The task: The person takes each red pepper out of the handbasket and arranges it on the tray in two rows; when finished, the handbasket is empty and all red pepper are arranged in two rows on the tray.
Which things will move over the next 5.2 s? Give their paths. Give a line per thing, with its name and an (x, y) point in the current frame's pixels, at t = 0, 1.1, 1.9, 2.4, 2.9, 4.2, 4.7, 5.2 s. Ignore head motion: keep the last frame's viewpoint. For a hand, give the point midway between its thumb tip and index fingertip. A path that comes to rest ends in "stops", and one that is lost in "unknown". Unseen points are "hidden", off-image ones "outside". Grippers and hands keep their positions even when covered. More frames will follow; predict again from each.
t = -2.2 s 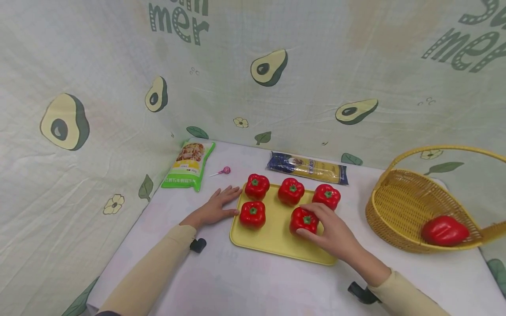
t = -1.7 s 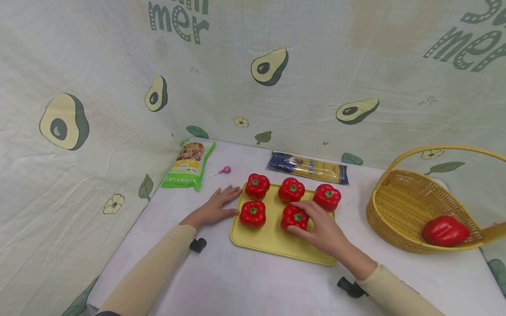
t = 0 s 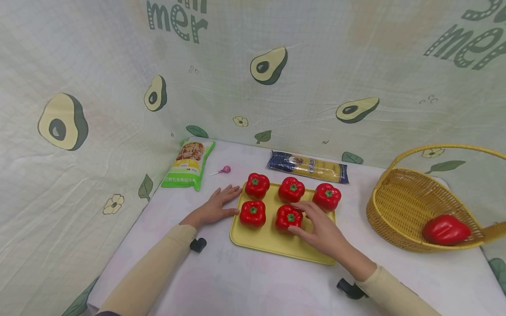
red bell pepper: (447, 230) (447, 230) (447, 230) (447, 230) (447, 230) (447, 230) (435, 228) (431, 227)
right hand: (291, 219) (315, 216) (354, 206) (379, 198) (408, 195) (440, 206) (437, 205) (433, 211)

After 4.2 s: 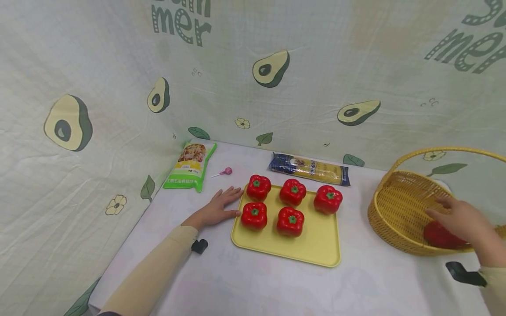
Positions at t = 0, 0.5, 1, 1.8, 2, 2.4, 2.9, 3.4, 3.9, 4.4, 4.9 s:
red bell pepper: (444, 233) (437, 230) (432, 228) (415, 210) (412, 209) (411, 212) (409, 207) (409, 204) (411, 207) stops
right hand: (442, 209) (439, 208) (435, 213) (424, 204) (419, 202) (416, 202) (419, 197) (419, 197) (421, 200) (418, 203) (416, 204)

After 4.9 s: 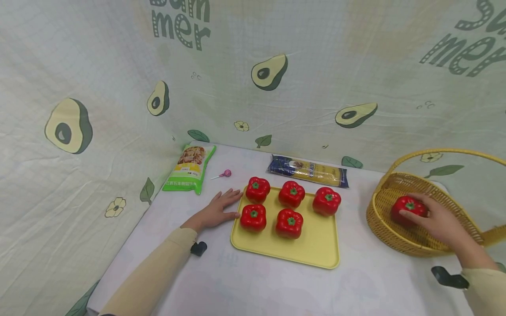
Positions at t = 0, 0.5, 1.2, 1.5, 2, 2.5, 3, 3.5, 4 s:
red bell pepper: (409, 211) (409, 211) (411, 211) (413, 211) (414, 211) (410, 212) (402, 213) (394, 215) (382, 220)
right hand: (414, 205) (413, 205) (416, 205) (418, 204) (418, 205) (414, 205) (406, 208) (397, 210) (383, 217)

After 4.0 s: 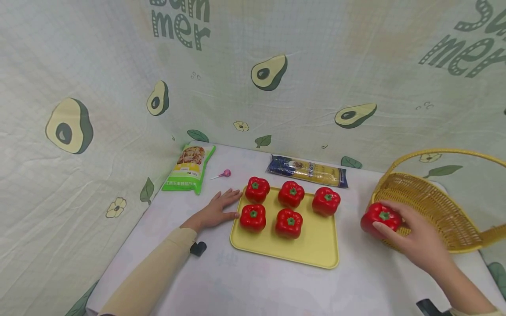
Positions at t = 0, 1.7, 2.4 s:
red bell pepper: (381, 220) (329, 227) (323, 228)
right hand: (382, 218) (328, 226) (322, 225)

